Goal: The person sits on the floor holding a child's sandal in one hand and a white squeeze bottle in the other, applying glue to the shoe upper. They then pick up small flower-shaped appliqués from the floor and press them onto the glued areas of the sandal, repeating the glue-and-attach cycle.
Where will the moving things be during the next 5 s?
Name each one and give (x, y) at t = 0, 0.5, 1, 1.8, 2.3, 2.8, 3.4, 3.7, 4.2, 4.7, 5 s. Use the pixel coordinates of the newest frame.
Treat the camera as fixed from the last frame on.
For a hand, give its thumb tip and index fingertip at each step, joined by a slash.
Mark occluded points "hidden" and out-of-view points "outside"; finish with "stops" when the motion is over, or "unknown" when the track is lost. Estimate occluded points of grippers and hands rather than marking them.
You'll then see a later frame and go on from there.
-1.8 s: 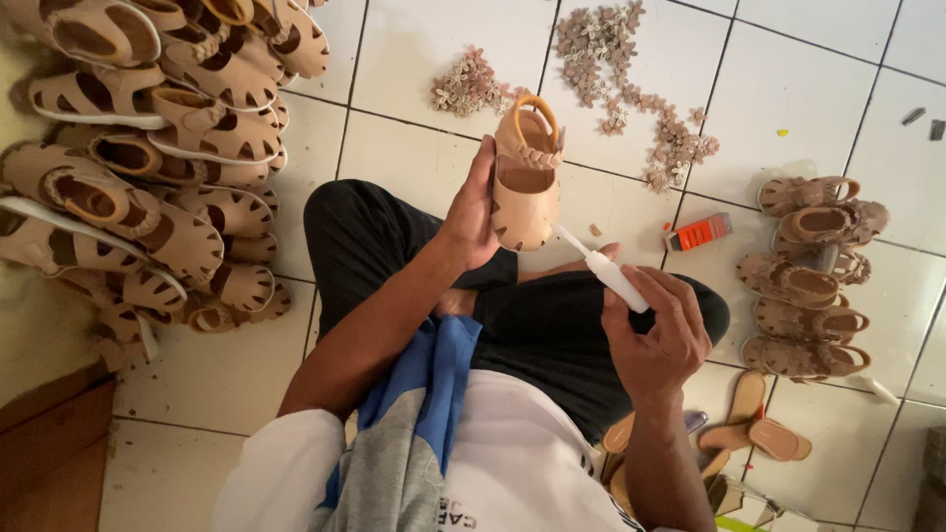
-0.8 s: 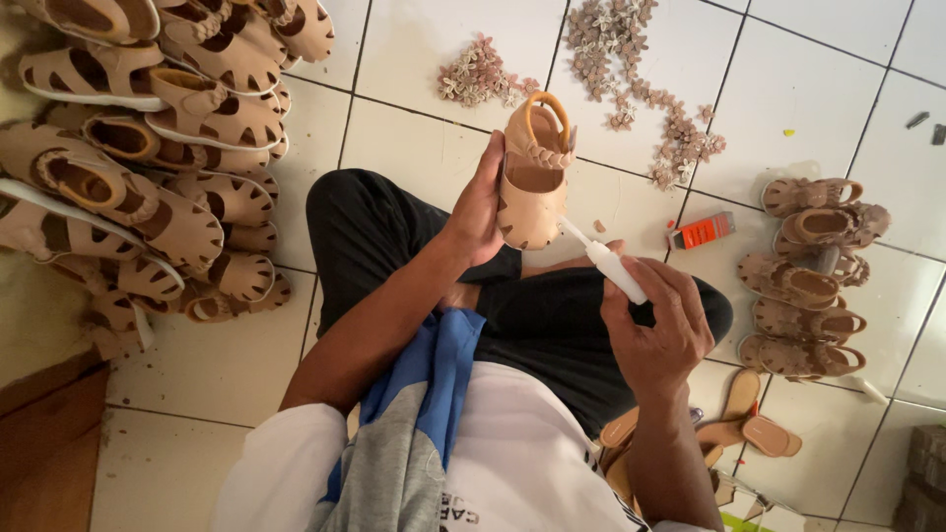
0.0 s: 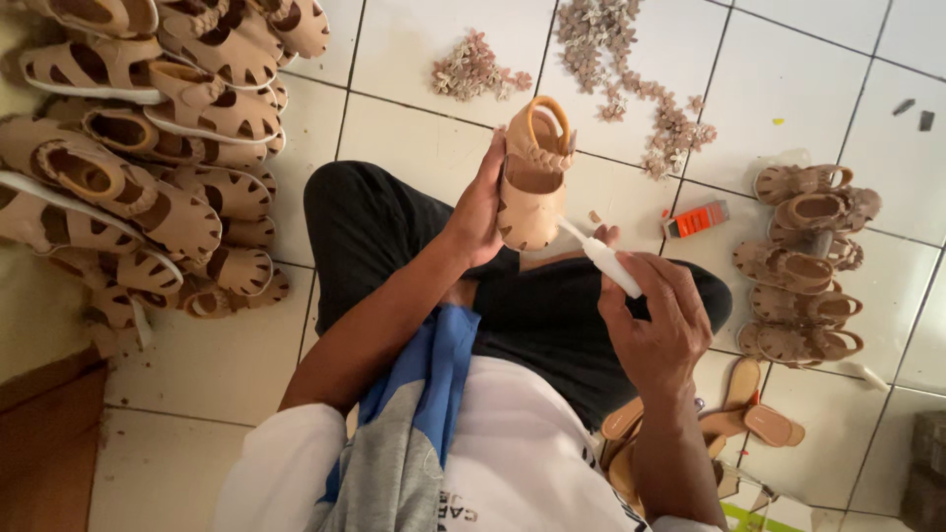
tan child's sandal: (534, 177) (538, 285) (556, 280) (565, 270) (559, 267) (544, 279) (529, 297) (499, 280) (488, 260) (483, 254) (478, 250)
white glue squeeze bottle: (609, 265) (613, 411) (629, 391) (653, 381) (640, 373) (624, 383) (607, 395) (596, 313) (564, 222) (557, 214) (557, 214)
left hand: (494, 143)/(541, 141) (501, 257)/(544, 252) (522, 252)/(563, 250) (530, 237)/(573, 237) (522, 235)/(566, 233) (507, 246)/(554, 247) (496, 267)/(539, 265) (464, 250)/(517, 257) (457, 221)/(511, 232) (453, 215)/(504, 226) (448, 214)/(499, 221)
right hand: (618, 273)/(627, 260) (619, 420)/(633, 414) (635, 397)/(646, 392) (660, 387)/(675, 379) (647, 379)/(664, 371) (631, 388)/(645, 382) (615, 403)/(628, 391) (593, 322)/(599, 308) (553, 212)/(569, 202) (601, 187)/(618, 191) (605, 181)/(609, 189)

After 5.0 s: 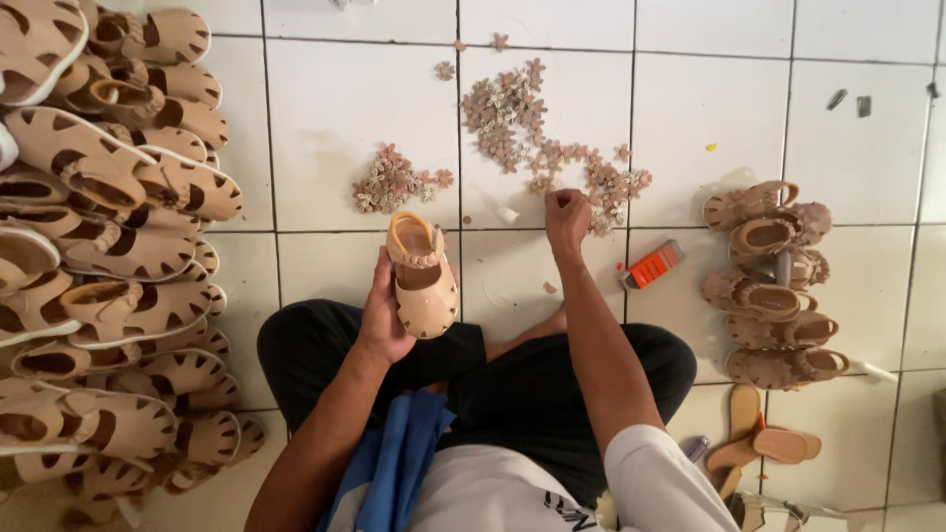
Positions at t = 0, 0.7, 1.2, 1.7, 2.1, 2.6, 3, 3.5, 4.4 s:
tan child's sandal: (421, 278) (444, 274) (470, 302) (470, 306) (473, 304) (486, 320) (479, 325) (480, 319) (484, 312)
small tan flower appliqué: hidden (578, 211) (494, 353) (480, 346) (483, 337) (488, 349) (492, 373) (491, 361) (492, 348)
left hand: (383, 250)/(437, 245) (406, 247)/(461, 252) (423, 277)/(477, 270) (420, 279)/(472, 269) (423, 277)/(477, 267) (445, 286)/(502, 292) (430, 295)/(494, 292) (431, 287)/(495, 288) (437, 280)/(496, 282)
right hand: (545, 180)/(552, 186) (580, 213)/(584, 205) (496, 367)/(502, 365) (487, 358)/(495, 357) (490, 347)/(499, 351) (519, 372)/(525, 371) (501, 381)/(514, 386) (504, 373)/(513, 376) (497, 358)/(515, 365)

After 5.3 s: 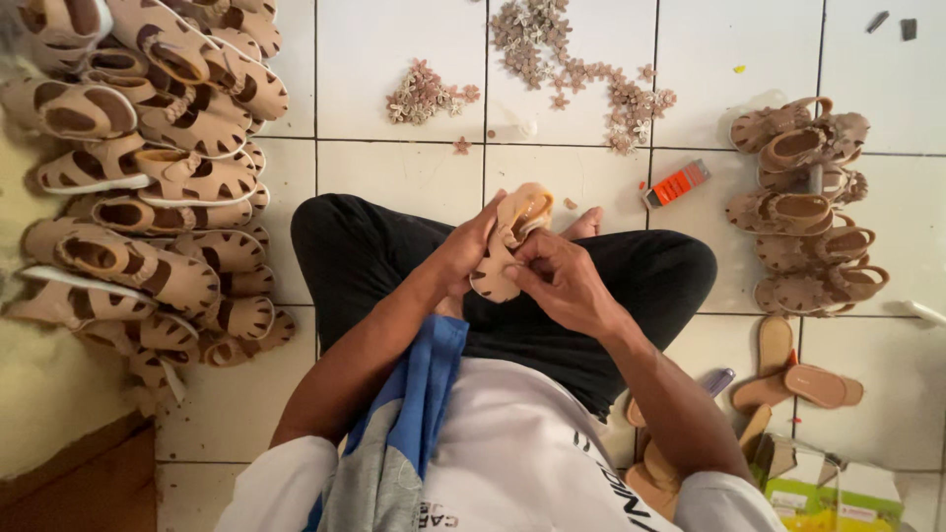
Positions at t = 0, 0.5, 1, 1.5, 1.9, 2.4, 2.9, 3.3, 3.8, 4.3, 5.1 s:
tan child's sandal: (510, 241) (589, 231) (455, 170) (425, 118) (459, 108) (465, 132) (424, 128) (432, 125) (465, 156) (465, 158) (473, 167)
white glue squeeze bottle: (522, 127) (522, 127) (522, 127) (522, 127) (522, 127) (522, 127) (522, 127) (539, 122) (557, 145) (543, 139) (533, 134)
small tan flower appliqué: (510, 259) (486, 215) (464, 176) (444, 139) (464, 126) (465, 149) (413, 148) (412, 145) (444, 175) (445, 180) (452, 187)
left hand: (501, 193)/(538, 216) (590, 178)/(623, 207) (437, 121)/(482, 148) (392, 81)/(445, 98) (420, 75)/(475, 85) (435, 92)/(486, 111) (394, 92)/(443, 105) (400, 92)/(448, 91) (437, 119)/(481, 123) (433, 122)/(476, 123) (445, 131)/(487, 135)
right hand: (509, 269)/(522, 266) (599, 267)/(603, 244) (450, 192)/(455, 188) (439, 142)/(438, 123) (474, 158)/(467, 116) (480, 111)/(491, 62) (523, 116)/(550, 87) (512, 100)/(528, 94) (547, 138)/(551, 109) (535, 138)/(542, 108) (540, 144)/(543, 114)

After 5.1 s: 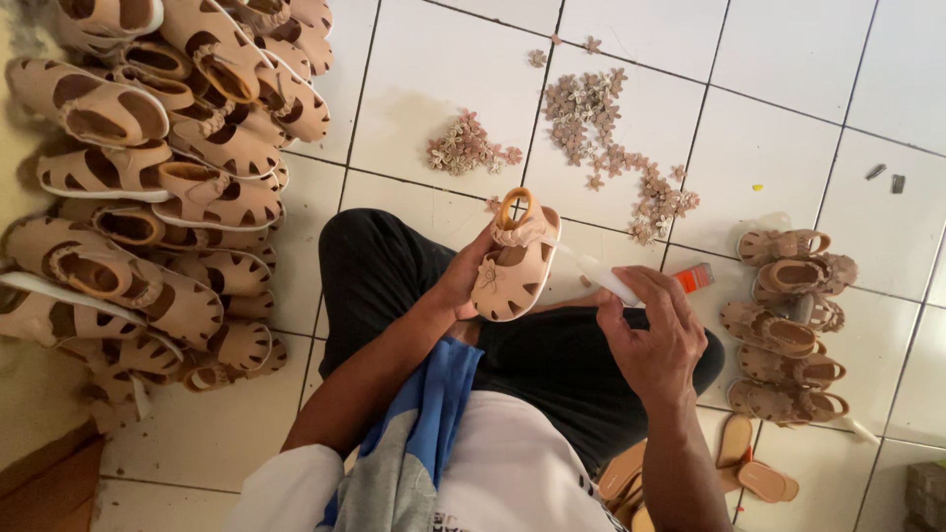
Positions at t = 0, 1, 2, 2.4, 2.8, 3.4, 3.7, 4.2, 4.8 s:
tan child's sandal: (516, 259) (516, 262) (503, 260) (488, 256) (477, 252) (486, 249) (507, 258) (510, 269) (510, 275)
white glue squeeze bottle: (608, 279) (608, 281) (636, 255) (578, 211) (557, 197) stops
small tan flower appliqué: (491, 273) (489, 278) (474, 275) (458, 267) (448, 264) (458, 262) (478, 268) (485, 285) (486, 291)
small tan flower appliqué: (594, 182) (594, 182) (594, 182) (594, 182) (594, 182) (612, 186) (611, 221) (548, 248) (541, 254)
left hand: (496, 219)/(535, 229) (499, 225)/(537, 239) (485, 226)/(523, 235) (471, 222)/(512, 235) (462, 219)/(499, 231) (472, 217)/(510, 231) (493, 224)/(529, 233) (499, 231)/(531, 243) (500, 232)/(535, 243)
right hand: (612, 289)/(626, 270) (611, 290)/(625, 275) (637, 272)/(650, 259) (566, 194)/(583, 188) (587, 182)/(598, 170) (613, 178)/(617, 180) (621, 224)/(618, 223) (556, 248)/(553, 250) (552, 252)/(551, 257)

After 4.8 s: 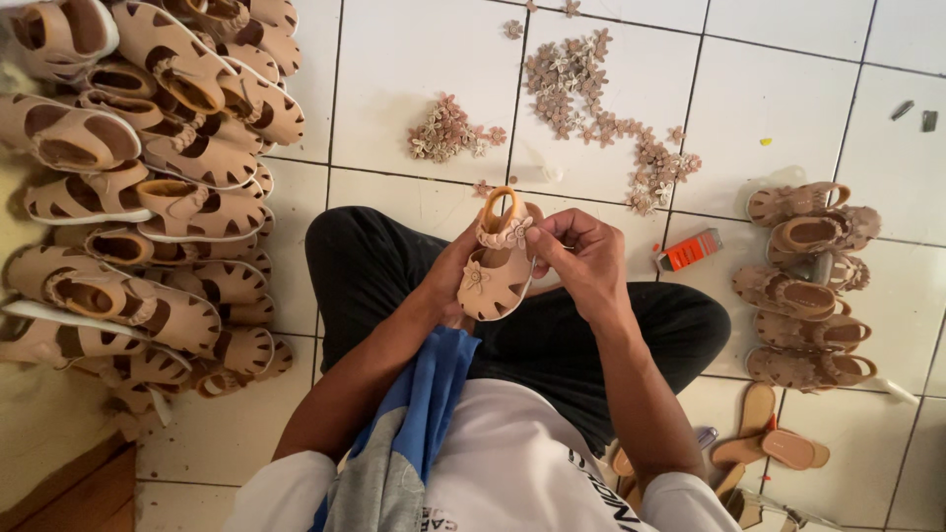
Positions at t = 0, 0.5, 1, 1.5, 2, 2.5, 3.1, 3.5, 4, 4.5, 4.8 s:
tan child's sandal: (498, 257) (499, 259) (497, 277) (497, 302) (494, 316) (493, 305) (479, 254) (468, 202) (489, 187) stops
white glue squeeze bottle: (544, 173) (544, 173) (544, 173) (544, 173) (544, 173) (544, 173) (544, 173) (544, 173) (571, 209) (621, 272) (597, 256)
small tan flower appliqué: (475, 276) (477, 278) (468, 290) (470, 305) (471, 318) (472, 308) (454, 266) (461, 228) (506, 214) (517, 195) (524, 200)
small tan flower appliqué: (525, 233) (526, 234) (525, 258) hidden hidden hidden (509, 230) hidden hidden hidden hidden
left hand: (483, 214)/(522, 222) (482, 217)/(519, 227) (493, 235)/(526, 246) (511, 248)/(530, 276) (521, 270)/(533, 299) (516, 261)/(527, 289) (475, 208)/(503, 224) (436, 168)/(473, 174) (462, 199)/(471, 156) (474, 223)/(458, 160) (488, 228)/(464, 164)
right hand: (534, 231)/(535, 236) (533, 235)/(537, 240) (572, 243)/(574, 232) (540, 309)/(527, 277) (537, 333)/(539, 321) (535, 318)/(530, 305) (589, 210)/(590, 199) (536, 163)/(564, 147) (571, 216)/(563, 214) (624, 281)/(632, 267) (606, 263)/(599, 248)

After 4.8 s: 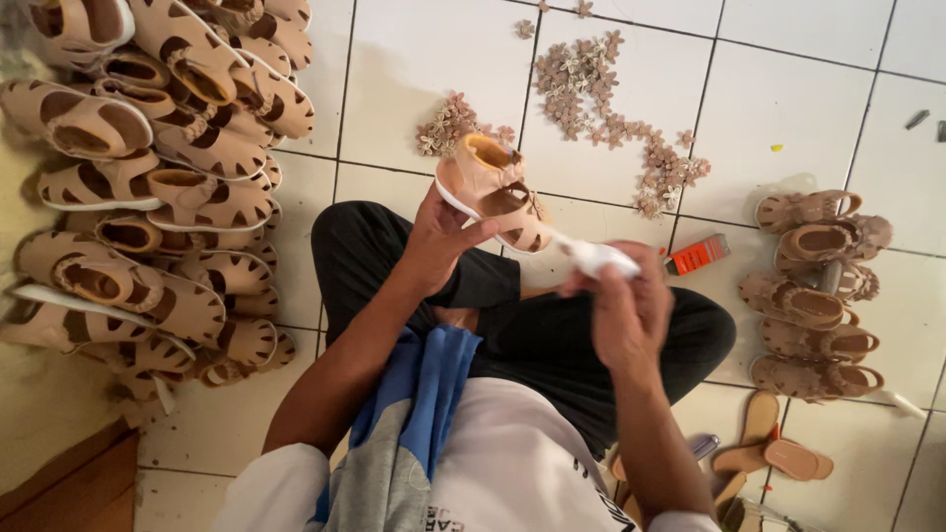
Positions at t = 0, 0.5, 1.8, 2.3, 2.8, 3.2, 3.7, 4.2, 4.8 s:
white glue squeeze bottle: (600, 259) (554, 246) (593, 267) (593, 269) (596, 268) (596, 270) (599, 269) (597, 269) (589, 268)
left hand: (492, 228)/(471, 163) (505, 238)/(491, 182) (488, 229)/(475, 178) stops
right hand: (609, 266)/(603, 251) (563, 248)/(557, 238) (596, 274)/(609, 258) stops

